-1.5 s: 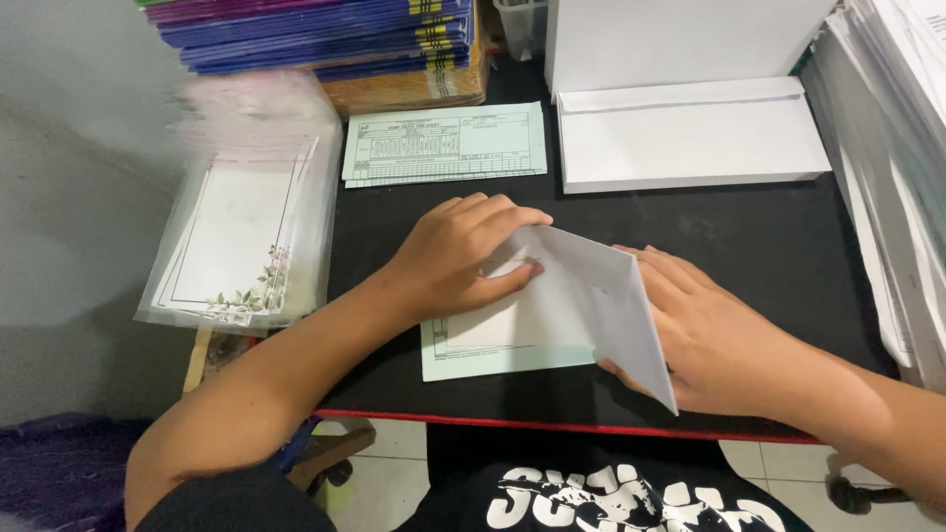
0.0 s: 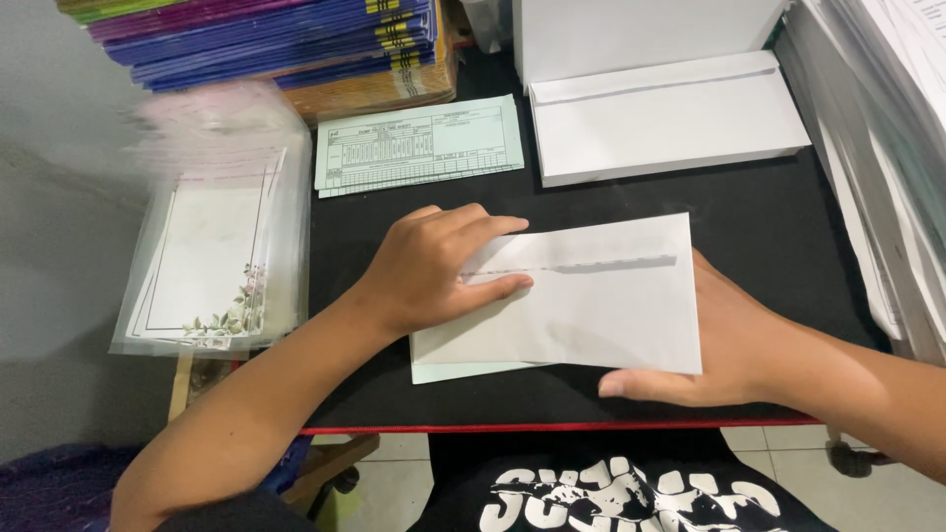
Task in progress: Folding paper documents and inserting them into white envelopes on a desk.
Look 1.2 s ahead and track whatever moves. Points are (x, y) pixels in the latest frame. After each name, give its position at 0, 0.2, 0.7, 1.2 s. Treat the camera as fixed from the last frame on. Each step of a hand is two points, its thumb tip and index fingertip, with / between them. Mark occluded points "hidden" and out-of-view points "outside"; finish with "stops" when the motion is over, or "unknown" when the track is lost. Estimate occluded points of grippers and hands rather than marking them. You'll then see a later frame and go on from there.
white envelope: (562, 297) (570, 279) (588, 273) (605, 267)
left hand: (523, 281)/(519, 228) (524, 277)/(525, 216) (525, 263)/(524, 205) (523, 267)/(522, 198)
right hand: (581, 351)/(578, 284) (593, 328)/(578, 268) (641, 310)/(630, 320) (666, 302)/(622, 294)

